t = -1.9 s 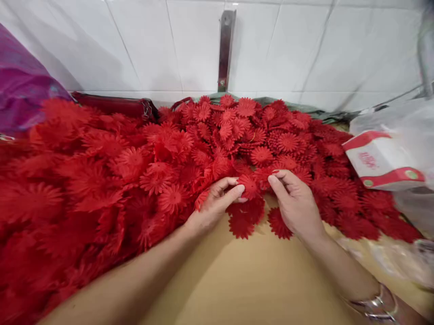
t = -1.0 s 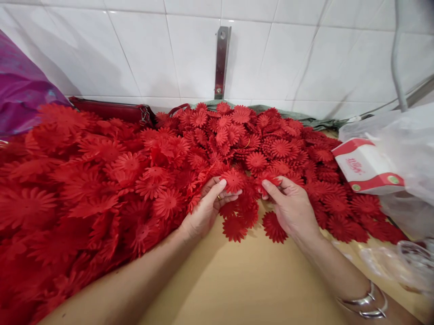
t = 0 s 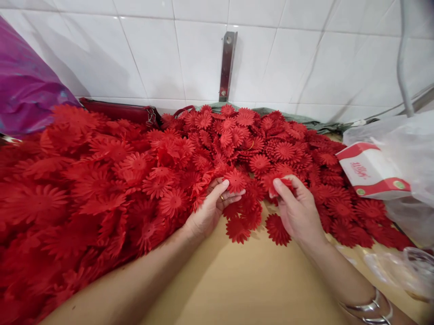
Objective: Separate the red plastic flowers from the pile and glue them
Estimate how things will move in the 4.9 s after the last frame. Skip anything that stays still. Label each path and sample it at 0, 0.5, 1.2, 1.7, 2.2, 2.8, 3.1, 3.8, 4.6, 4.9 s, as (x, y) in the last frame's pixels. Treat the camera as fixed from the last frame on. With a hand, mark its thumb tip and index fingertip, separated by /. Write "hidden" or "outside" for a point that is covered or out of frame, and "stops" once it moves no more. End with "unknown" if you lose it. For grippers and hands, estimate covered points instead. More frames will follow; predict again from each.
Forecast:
stack of red plastic flowers: (235, 181) (227, 176) (233, 179) (237, 182) (244, 186) (247, 191) (246, 191) (248, 189) (250, 191) (247, 193)
red plastic flower: (274, 181) (215, 252) stops
red plastic flower: hidden (269, 206) (253, 221) (239, 229) (240, 233) stops
red plastic flower: hidden hidden hidden hidden (201, 204) (206, 207) (206, 208) (204, 204) (205, 205) (209, 209)
left hand: (230, 180)/(231, 181) (225, 177)/(228, 178) (231, 182)/(225, 181) (233, 183)/(227, 183) (243, 190)/(238, 190) (252, 200)/(244, 196) (255, 202)/(245, 196) (245, 194)/(237, 196) (247, 193)/(240, 196) (250, 197)/(242, 193)
right hand: (273, 181)/(275, 186) (259, 206)/(258, 201) (246, 222)/(241, 223) (247, 224)/(234, 236) (251, 202)/(253, 194) (257, 195)/(255, 197) (254, 198)/(255, 200) (260, 190)/(260, 192) (257, 193)/(255, 200) (253, 196)/(253, 196)

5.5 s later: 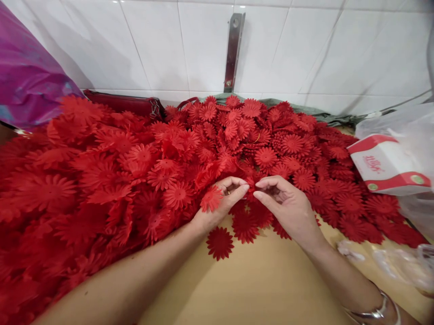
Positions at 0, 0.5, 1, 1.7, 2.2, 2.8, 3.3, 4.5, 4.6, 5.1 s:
stack of red plastic flowers: (250, 187) (252, 186) (245, 178) (244, 178) (248, 181) (252, 185) (247, 179) (252, 184) stops
red plastic flower: hidden hidden (269, 178) (275, 181) (232, 247) (232, 247) (232, 247) hidden hidden hidden
left hand: (252, 186)/(249, 190) (252, 186)/(250, 190) (237, 176)/(231, 176) (243, 179)/(235, 169) unknown
right hand: (256, 191)/(256, 189) (261, 188)/(260, 192) (276, 175)/(277, 177) (273, 181)/(272, 176) (256, 197)/(254, 193) (261, 187)/(258, 190) (280, 173)/(279, 176) (260, 189)/(260, 192) (260, 189)/(260, 191) (264, 187)/(264, 191)

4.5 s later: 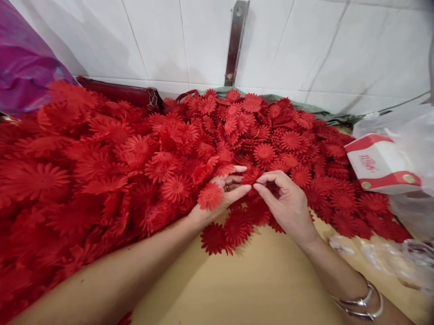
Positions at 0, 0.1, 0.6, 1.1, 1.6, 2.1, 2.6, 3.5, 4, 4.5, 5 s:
stack of red plastic flowers: (250, 180) (250, 180) (250, 182) (249, 183) (248, 182) (239, 176) (249, 181) (245, 177) (237, 174) (243, 183) (241, 182)
red plastic flower: hidden hidden hidden hidden (258, 179) (266, 176) (261, 182) (265, 240) stops
left hand: (253, 188)/(246, 171) (254, 189)/(246, 171) (248, 184)/(241, 179) (249, 185)/(244, 186) (252, 183)/(242, 186) (237, 175)/(231, 161) (249, 183)/(249, 184) (241, 177)/(238, 181) (240, 177)/(237, 165) (251, 186)/(246, 175) (251, 184)/(248, 176)
right hand: (258, 184)/(258, 187) (258, 185)/(258, 186) (261, 182)/(261, 187) (252, 188)/(256, 181) (264, 179)/(266, 179) (264, 178)/(272, 164) (255, 186)/(261, 177) (263, 181)/(261, 174) (256, 191)/(254, 187) (267, 178)/(270, 179) (264, 179)/(270, 178)

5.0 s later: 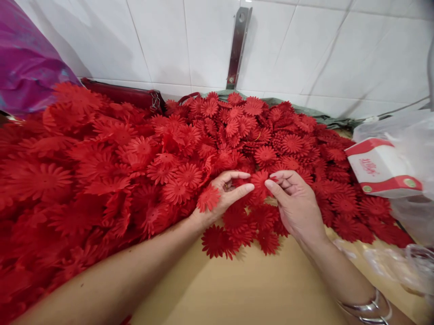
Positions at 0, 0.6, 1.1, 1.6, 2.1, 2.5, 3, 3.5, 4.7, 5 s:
red plastic flower: (262, 183) (274, 205) hidden hidden hidden hidden hidden hidden hidden hidden
red plastic flower: hidden hidden hidden hidden (271, 173) (228, 234) (228, 234) hidden hidden hidden
red plastic flower: hidden hidden hidden hidden hidden hidden (269, 174) (226, 241) stops
left hand: (253, 186)/(249, 178) (244, 179)/(241, 183) (250, 184)/(250, 181) (245, 180)/(239, 169) (244, 179)/(240, 168) (245, 178)/(236, 168) (252, 185)/(246, 173) (251, 184)/(242, 175) (242, 173)/(238, 166) (251, 182)/(245, 169)
right hand: (265, 181)/(271, 180) (276, 180)/(268, 191) (265, 184)/(266, 185) (262, 185)/(266, 178) (274, 178)/(280, 179) (256, 195)/(253, 192) (272, 179)/(275, 179) (255, 192)/(259, 184) unknown

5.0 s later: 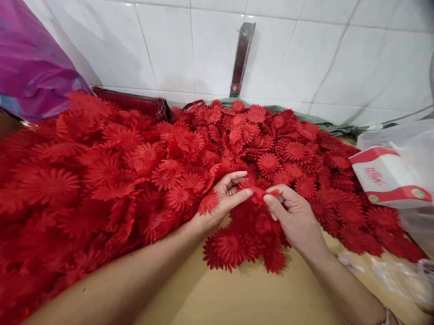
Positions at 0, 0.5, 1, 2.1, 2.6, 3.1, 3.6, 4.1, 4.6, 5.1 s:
stack of red plastic flowers: (247, 185) (246, 180) (253, 190) (250, 188) (245, 188) (246, 191) (243, 192) (234, 189) (234, 192) (252, 191)
red plastic flower: hidden hidden hidden hidden hidden hidden (257, 193) (274, 183) (245, 213) hidden
left hand: (254, 190)/(248, 175) (247, 185)/(244, 175) (260, 199)/(253, 193) (256, 195)/(253, 189) (255, 193)/(249, 184) (257, 195)/(250, 181) (257, 195)/(248, 189) (253, 189)/(245, 186) (239, 183)/(243, 173) (256, 194)/(254, 188)
right hand: (265, 194)/(266, 205) (247, 242)/(246, 226) (260, 196)/(261, 191) (275, 187)/(273, 193) (262, 195)/(262, 184) (262, 194)/(264, 181) (266, 190)/(264, 189) (275, 186)/(280, 186) (267, 195)/(262, 196) (257, 198)/(258, 191)

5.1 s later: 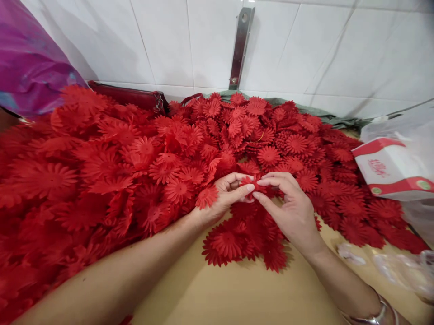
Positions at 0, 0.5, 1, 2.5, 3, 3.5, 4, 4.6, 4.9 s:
stack of red plastic flowers: (252, 184) (247, 181) (251, 184) (242, 183) (242, 185) (248, 180) (249, 182) (244, 175) (245, 175)
red plastic flower: hidden hidden hidden (286, 170) (269, 181) hidden hidden hidden hidden
red plastic flower: hidden hidden hidden hidden hidden hidden hidden (273, 182) (239, 211)
left hand: (256, 187)/(254, 182) (257, 187)/(248, 181) (253, 184)/(249, 174) (256, 189)/(252, 176) (256, 187)/(254, 178) (250, 181)/(240, 186) (257, 187)/(247, 184) (248, 176)/(239, 172) (247, 175)/(237, 176)
right hand: (257, 192)/(258, 184) (256, 194)/(261, 174) (274, 180)/(279, 176) (285, 174)/(289, 174) (271, 181)/(279, 171) (273, 182)/(270, 175) (259, 192)/(261, 180) (280, 179)/(269, 178) (280, 191)/(258, 198)

